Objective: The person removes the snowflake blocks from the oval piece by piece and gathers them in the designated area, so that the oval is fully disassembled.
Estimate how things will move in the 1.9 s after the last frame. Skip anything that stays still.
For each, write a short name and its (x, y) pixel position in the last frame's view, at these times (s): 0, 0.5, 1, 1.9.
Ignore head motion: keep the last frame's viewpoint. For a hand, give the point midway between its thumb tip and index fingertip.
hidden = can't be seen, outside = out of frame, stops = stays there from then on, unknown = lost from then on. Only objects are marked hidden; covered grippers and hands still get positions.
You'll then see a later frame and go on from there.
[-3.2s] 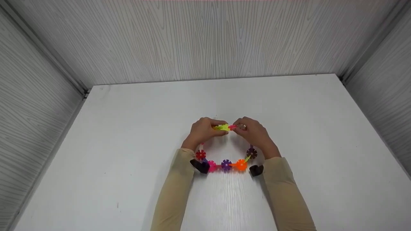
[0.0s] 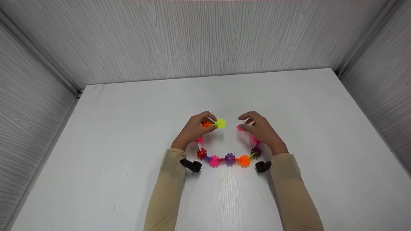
yellow snowflake block: (221, 123) (224, 126) (228, 129) (228, 132)
yellow snowflake block: (214, 124) (217, 127) (220, 129) (221, 130)
orange snowflake block: (207, 124) (210, 126) (213, 128) (213, 130)
left hand: (214, 121) (216, 125) (220, 127) (218, 130)
right hand: (236, 120) (225, 123) (221, 127) (223, 130)

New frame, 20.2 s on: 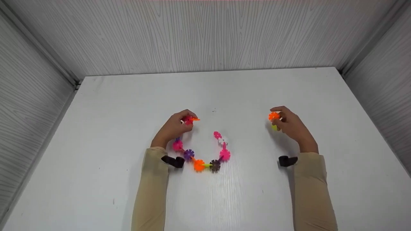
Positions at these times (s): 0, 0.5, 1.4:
orange snowflake block: (274, 117) (280, 116) (289, 124)
right hand: (269, 113) (276, 114) (286, 121)

